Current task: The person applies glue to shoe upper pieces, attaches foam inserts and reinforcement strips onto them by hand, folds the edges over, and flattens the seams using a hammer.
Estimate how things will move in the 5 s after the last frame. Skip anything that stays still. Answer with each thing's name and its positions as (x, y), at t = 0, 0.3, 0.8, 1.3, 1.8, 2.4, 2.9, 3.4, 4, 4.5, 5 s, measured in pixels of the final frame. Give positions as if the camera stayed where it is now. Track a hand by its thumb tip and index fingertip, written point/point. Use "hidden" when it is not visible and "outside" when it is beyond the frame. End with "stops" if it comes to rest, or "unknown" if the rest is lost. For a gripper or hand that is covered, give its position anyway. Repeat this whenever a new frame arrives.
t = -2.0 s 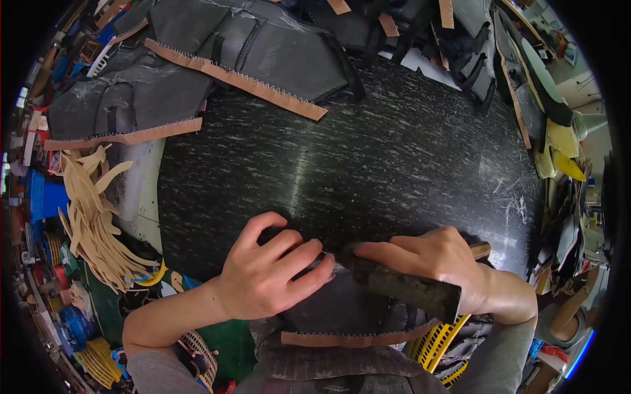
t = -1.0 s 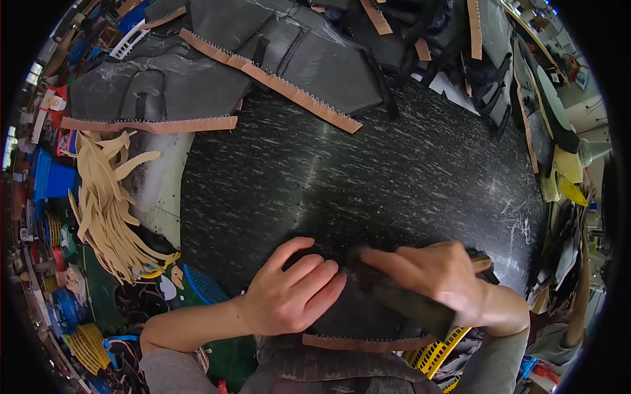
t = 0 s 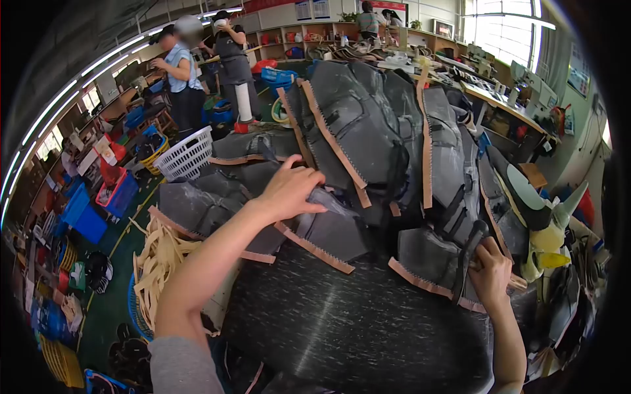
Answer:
metal hammer with wooden handle: (471, 261) (481, 322) (438, 387) (437, 382) (435, 369) (429, 371) (414, 380) (433, 365) (423, 368) (417, 368) (407, 370)
gray shoe upper with tan strip: (320, 225) outside (354, 389) (336, 390) (339, 392) outside outside (363, 391) (360, 391) outside outside
left hand: (322, 211)/(321, 183) (354, 369)/(343, 348) (387, 362)/(395, 347) (385, 359)/(396, 355) (380, 355)/(390, 348) (370, 364)/(377, 355) (365, 365)/(367, 357) (385, 360)/(389, 353) (365, 359)/(372, 348) (360, 368)/(369, 357) (351, 364)/(358, 357)
right hand: (473, 265)/(477, 254) (472, 316)/(487, 305) (422, 389)/(419, 366) (421, 383)/(419, 358) (421, 369)/(417, 348) (419, 367)/(410, 348) (406, 366)/(400, 354) (420, 361)/(417, 340) (411, 362)/(398, 345) (402, 362)/(391, 341) (390, 360)/(380, 344)

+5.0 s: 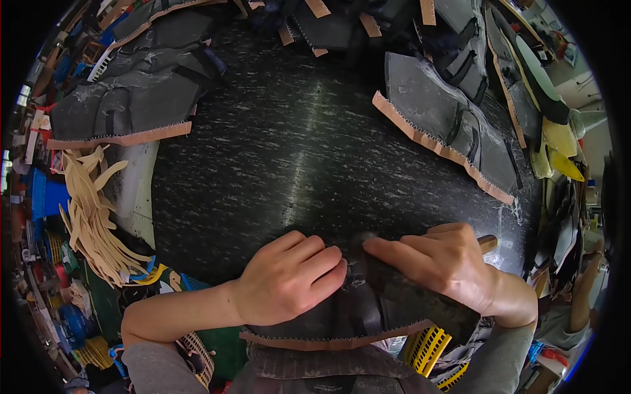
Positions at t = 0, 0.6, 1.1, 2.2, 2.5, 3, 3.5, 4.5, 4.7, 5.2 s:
metal hammer with wooden handle: (419, 295) (398, 295) (373, 309) (385, 295) (396, 284) (374, 297) (355, 296) (504, 142) (519, 180) (295, 121)
gray shoe upper with tan strip: (345, 310) (327, 309) (313, 317) (323, 308) (327, 303) (314, 305) (324, 316) (464, 113) (472, 121) (472, 121)
gray fur-lined shoe upper with tan strip: (123, 108) (123, 108) (123, 108) (123, 108) (123, 108) (123, 108) (123, 108) (123, 108) (55, 93) (129, 213)
left hand: (330, 275)/(340, 266) (301, 281)/(310, 264) (296, 283)/(302, 271) (301, 266)/(308, 246) (291, 273)/(301, 259) (284, 272)/(288, 250) (283, 276)/(288, 268) (132, 94)/(128, 66) (114, 76)/(112, 59) (158, 283)/(137, 283)
right hand: (392, 275)/(373, 249) (374, 280)/(355, 255) (353, 282)/(335, 258) (361, 279)/(343, 251) (359, 276)/(339, 241) (350, 280)/(328, 253) (341, 277)/(317, 247) (489, 158)/(509, 121) (508, 173)/(523, 144) (314, 129)/(292, 72)

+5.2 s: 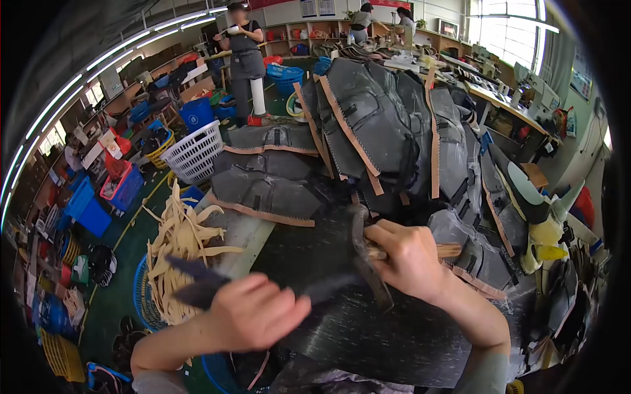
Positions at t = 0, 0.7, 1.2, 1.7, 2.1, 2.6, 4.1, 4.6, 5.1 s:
metal hammer with wooden handle: (370, 256) outside (443, 380) (444, 368) (447, 361) (441, 359) (424, 361) (452, 345) (437, 350)
gray fur-lined shoe upper with tan strip: (286, 276) (370, 364) (364, 366) (365, 366) (358, 373) (362, 372) (364, 377) (381, 365) (381, 363)
left hand: (297, 309)/(299, 301) (363, 342)/(376, 326) (405, 341)/(412, 335) (410, 337)/(413, 334) (389, 347)/(398, 343) (389, 345)/(399, 334) (368, 353)/(375, 346) (388, 339)/(397, 334) (378, 343)/(388, 334)
right hand: (375, 260)/(372, 239) outside (441, 376)/(443, 356) (436, 364)/(427, 340) (439, 360)/(431, 335) (432, 355)/(422, 331) (411, 351)/(401, 332) (435, 346)/(430, 322) (426, 346)/(414, 326)

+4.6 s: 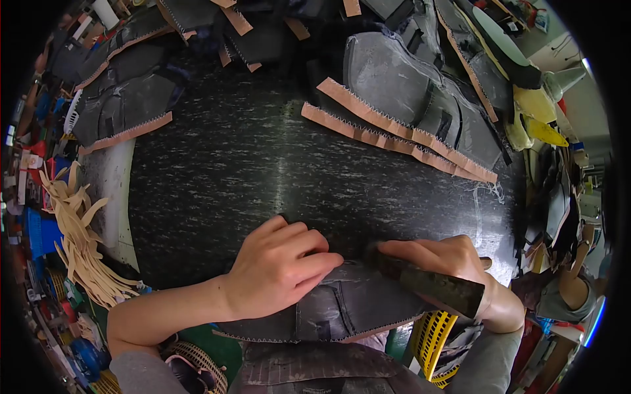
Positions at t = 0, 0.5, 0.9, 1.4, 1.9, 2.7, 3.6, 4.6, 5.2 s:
metal hammer with wooden handle: (430, 282) (406, 289) (382, 311) (356, 310) (347, 312) (339, 308) (308, 311) (329, 299) (327, 300)
gray fur-lined shoe upper with tan strip: (325, 307) (321, 305) (317, 319) (302, 321) (289, 318) (281, 319) (259, 319) (282, 317) (278, 316)
left hand: (324, 269)/(335, 261) (308, 281)/(318, 266) (299, 288)/(309, 269) (292, 289)/(297, 277) (277, 289)/(281, 270) (263, 293)/(269, 281) (238, 291)/(240, 280) (249, 288)/(262, 272) (259, 291)/(253, 277)
right hand: (402, 280)/(387, 240) (387, 280)/(360, 248) (370, 286)/(344, 259) (347, 285)/(322, 261) (328, 286)/(308, 265) (315, 288)/(286, 259) (284, 289)/(277, 272) (305, 286)/(281, 263) (307, 288)/(281, 267)

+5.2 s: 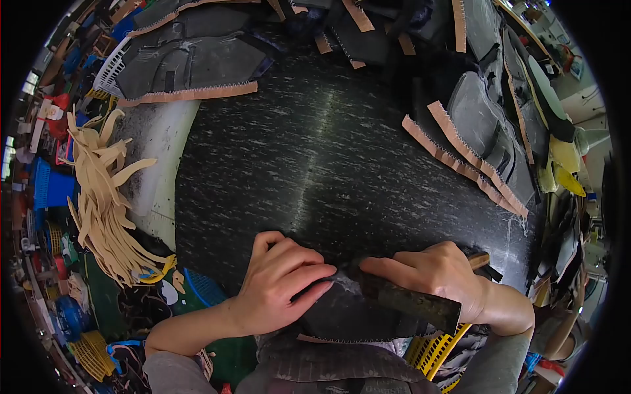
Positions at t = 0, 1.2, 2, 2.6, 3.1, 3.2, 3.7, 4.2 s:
metal hammer with wooden handle: (408, 298) (404, 306) (561, 290) (532, 276) outside outside (196, 21) (468, 301)
gray fur-lined shoe upper with tan strip: (350, 313) (368, 316) (503, 123) stops
gray fur-lined shoe upper with tan strip: (187, 67) (187, 67) (187, 67) (216, 71) outside (127, 16) hidden (352, 301)
gray shoe upper with tan strip: (209, 24) (209, 24) (209, 24) (209, 24) (209, 24) (192, 24) (171, 72) (174, 64)
left hand: (327, 287)/(328, 272) (323, 295)/(325, 279) (482, 107)/(494, 83) (211, 35)/(213, 9) outside (99, 7)/outside unknown
right hand: (388, 287)/(367, 264) (382, 290)/(362, 258) (553, 267)/(564, 258) (513, 261)/(529, 242) outside outside (195, 40)/(196, 23) (447, 308)/(444, 284)

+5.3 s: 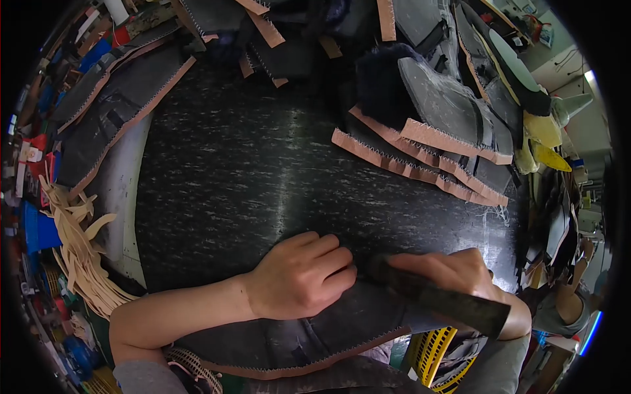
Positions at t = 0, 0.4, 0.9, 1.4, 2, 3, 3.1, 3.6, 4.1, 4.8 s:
metal hammer with wooden handle: (442, 297) (422, 306) (416, 306) (393, 324) (430, 298) (403, 303) (404, 307) (386, 309) (365, 321) (337, 319)
gray fur-lined shoe upper with tan strip: (301, 337) (305, 343) (313, 340) (321, 341) (335, 325) (319, 331) (320, 333) (321, 331) (305, 337) (295, 340)
left hand: (338, 286)/(345, 278) (323, 295)/(340, 280) (322, 301)/(325, 277) (309, 309)/(314, 291) (334, 293)/(344, 281) (311, 294)/(320, 286) (310, 294)/(318, 287) (299, 312)/(307, 296) (291, 316)/(291, 305) (267, 319)/(269, 307)
right hand: (403, 299)/(384, 261) (397, 305)/(379, 266) (389, 297)/(366, 265) (377, 301)/(350, 273) (407, 290)/(388, 259) (375, 303)/(350, 276) (372, 307)/(347, 275) (362, 307)/(328, 277) (339, 306)/(306, 284) (317, 312)/(289, 291)

